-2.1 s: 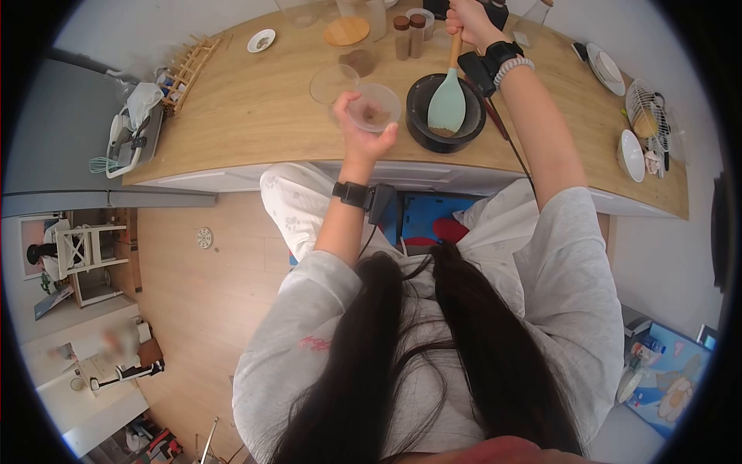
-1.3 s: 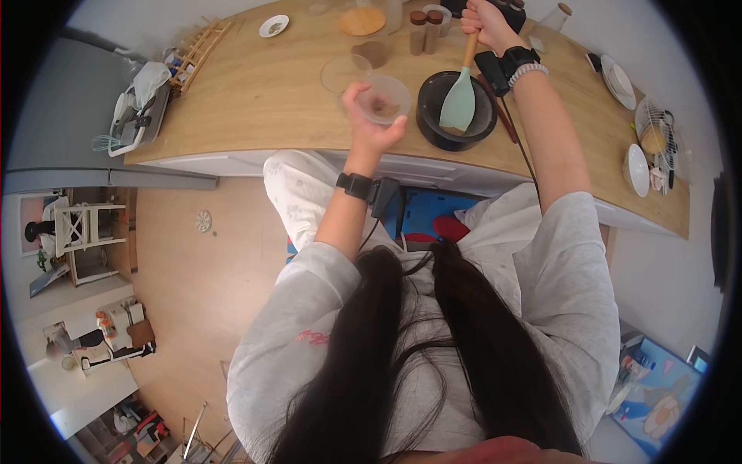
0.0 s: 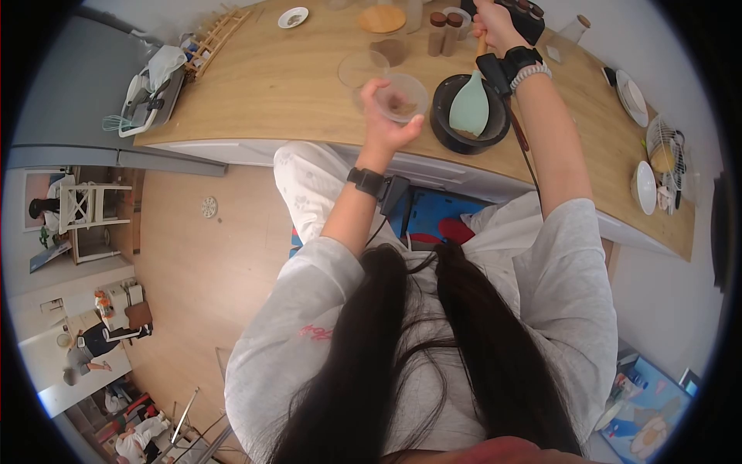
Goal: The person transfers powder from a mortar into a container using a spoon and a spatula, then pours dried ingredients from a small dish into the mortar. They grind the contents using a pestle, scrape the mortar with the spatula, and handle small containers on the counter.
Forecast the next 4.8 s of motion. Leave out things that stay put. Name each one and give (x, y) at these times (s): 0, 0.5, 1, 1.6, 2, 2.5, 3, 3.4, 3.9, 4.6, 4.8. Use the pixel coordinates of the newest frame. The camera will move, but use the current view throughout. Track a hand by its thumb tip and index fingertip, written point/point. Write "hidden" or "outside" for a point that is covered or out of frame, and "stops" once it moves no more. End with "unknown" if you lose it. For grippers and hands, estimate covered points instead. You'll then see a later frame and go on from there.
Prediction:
mint green spoon with wooden handle: (474, 85) (475, 84) (477, 85) (477, 86) (479, 87) (483, 87) (485, 88) (487, 88) (490, 87) (503, 76) (506, 73)
right hand: outside/(474, 11) outside/(477, 11) (488, 0)/(489, 13) (489, 3)/(489, 14) (495, 6)/(492, 17) (503, 10)/(501, 22) (507, 13)/(508, 24) (512, 18)/(509, 28) (521, 20)/(516, 30) (545, 21)/(545, 31) (551, 22)/(551, 31)

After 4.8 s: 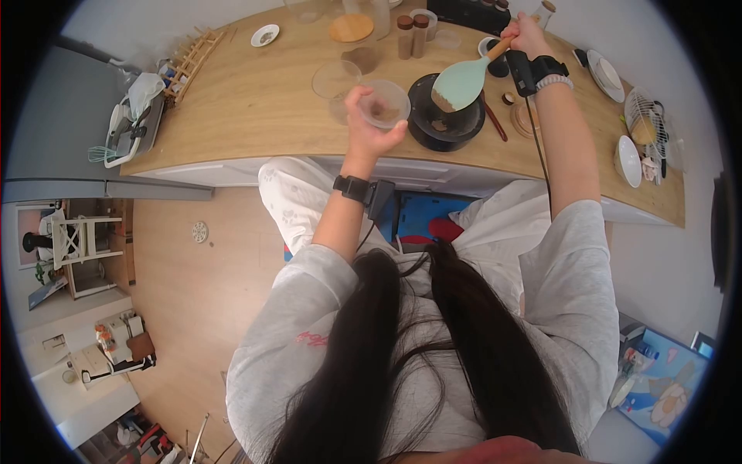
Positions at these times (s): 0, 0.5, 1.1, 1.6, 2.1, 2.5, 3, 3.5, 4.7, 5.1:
mint green spoon with wooden handle: (478, 67) (471, 50) (440, 46) (439, 46) (438, 45) (438, 43) (446, 41) (478, 49) (475, 72) (473, 82)
right hand: (517, 11)/(517, 20) (520, 3)/(516, 9) outside outside outside outside outside outside/(550, 15) (561, 13)/(548, 34) (549, 6)/(538, 36)

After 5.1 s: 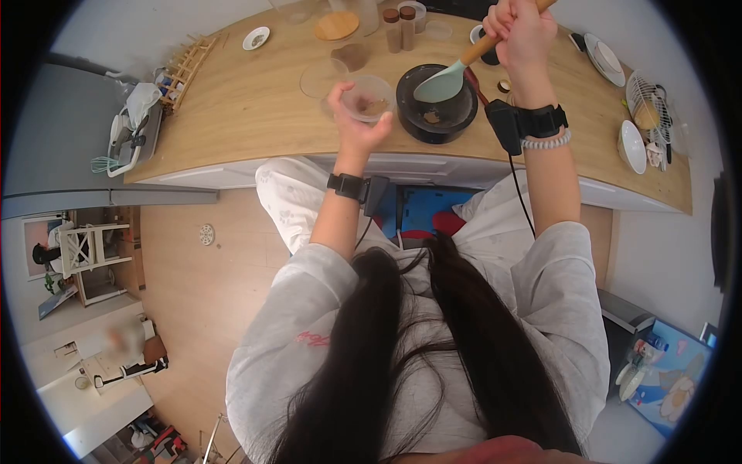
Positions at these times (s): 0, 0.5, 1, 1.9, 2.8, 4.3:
right hand: outside/(520, 16) outside/(509, 12) outside/(500, 10) outside outside outside

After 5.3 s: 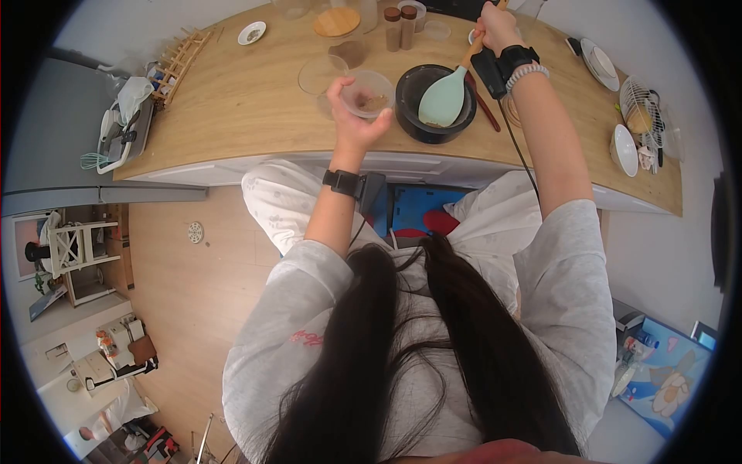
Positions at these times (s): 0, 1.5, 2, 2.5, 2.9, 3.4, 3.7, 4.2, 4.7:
mint green spoon with wooden handle: (457, 77) (472, 78) (476, 64) (448, 42) (426, 40) (426, 38) (427, 39) (482, 57) (466, 78)
right hand: outside/(479, 7) (505, 32)/(500, 33) (518, 29)/(510, 35) (498, 5)/(489, 12) outside outside outside (603, 28)/(586, 43) outside/(516, 16)

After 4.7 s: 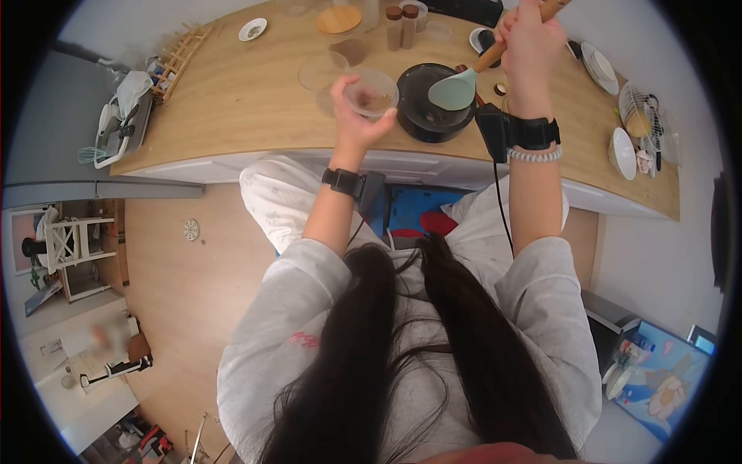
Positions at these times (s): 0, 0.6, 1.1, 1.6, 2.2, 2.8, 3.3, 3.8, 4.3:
mint green spoon with wooden handle: (468, 77) (461, 67) (452, 69) (451, 67) (456, 70) (458, 73) stops
right hand: outside/(520, 17) outside outside outside outside outside/(475, 4) outside/(485, 10) outside/(496, 21) (501, 12)/(501, 32)

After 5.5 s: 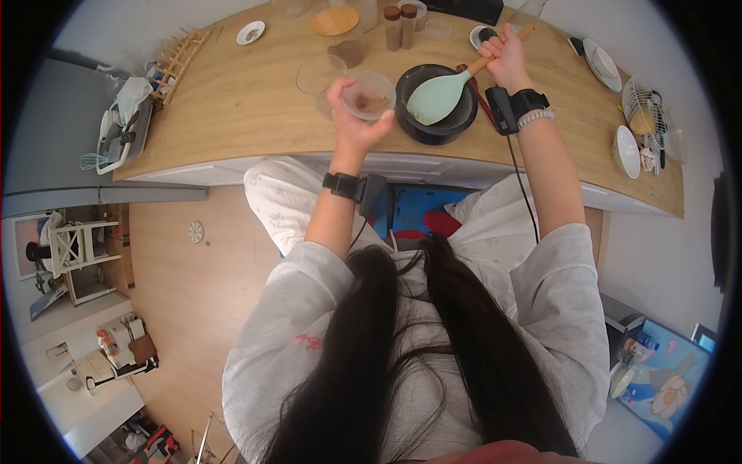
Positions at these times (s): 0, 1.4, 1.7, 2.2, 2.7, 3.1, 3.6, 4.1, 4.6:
mint green spoon with wooden handle: (461, 79) (449, 43) (451, 48) (495, 81) (508, 89) (521, 114) (516, 119) (520, 121) (568, 105)
small clear plastic container: (368, 96) (372, 99) (373, 100) (334, 103) stops
left hand: (393, 114)/(348, 81) (396, 116)/(352, 81) (396, 116)/(354, 81) (359, 110)/(310, 91) stops
right hand: (507, 24)/(504, 39) outside/(546, 6) (607, 3)/(570, 32) (603, 59)/(576, 82) (610, 88)/(584, 104) (607, 147)/(586, 150) (585, 151)/(567, 143) (594, 166)/(580, 159) (582, 151)/(570, 138)

